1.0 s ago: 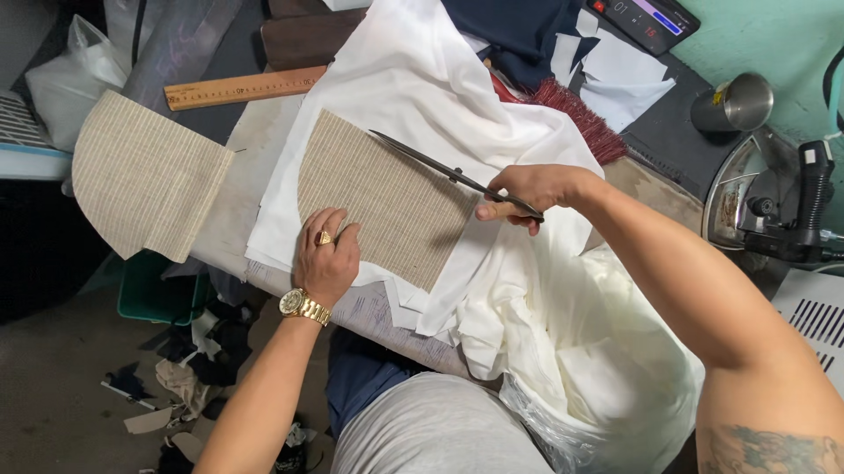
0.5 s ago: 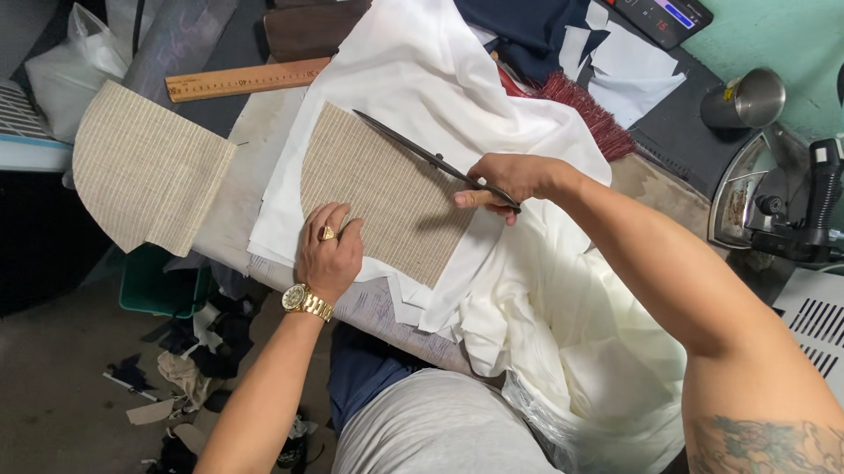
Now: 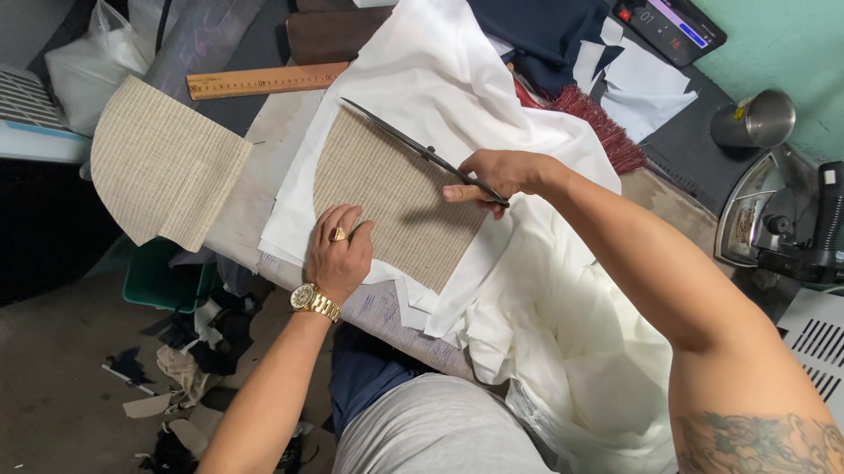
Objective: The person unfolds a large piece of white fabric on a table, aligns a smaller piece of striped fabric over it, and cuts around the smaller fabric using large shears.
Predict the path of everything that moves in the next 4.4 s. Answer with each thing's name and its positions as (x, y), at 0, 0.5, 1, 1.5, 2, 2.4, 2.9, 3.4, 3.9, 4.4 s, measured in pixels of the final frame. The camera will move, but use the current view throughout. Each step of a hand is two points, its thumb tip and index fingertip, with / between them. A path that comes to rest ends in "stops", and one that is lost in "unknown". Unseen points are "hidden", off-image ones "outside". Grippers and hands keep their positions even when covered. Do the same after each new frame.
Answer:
large dark metal shears: (433, 157) (414, 145) (530, 158) (733, 278) (633, 277) (508, 272) (507, 322) (517, 307) (532, 351) (512, 348)
large white fabric: (547, 237) (547, 237) (547, 237) (588, 276) (583, 279) (561, 254) (561, 254) (564, 261) stops
left hand: (366, 227)/(371, 222) (366, 228)/(370, 222) (368, 231)/(373, 224) (420, 226)/(430, 216) (502, 267)/(516, 259) (387, 329)/(391, 321) (440, 329)/(440, 308) (482, 365)/(493, 352) (425, 319)/(414, 309) (410, 317)/(400, 302)
right hand: (437, 200)/(470, 201) (417, 191)/(451, 187) (514, 225)/(538, 206) (684, 312)/(717, 311) (587, 333)/(611, 314) (508, 322)/(532, 302) (537, 367)/(532, 336) (544, 355)/(553, 333) (561, 386)/(574, 392) (540, 378)/(554, 387)

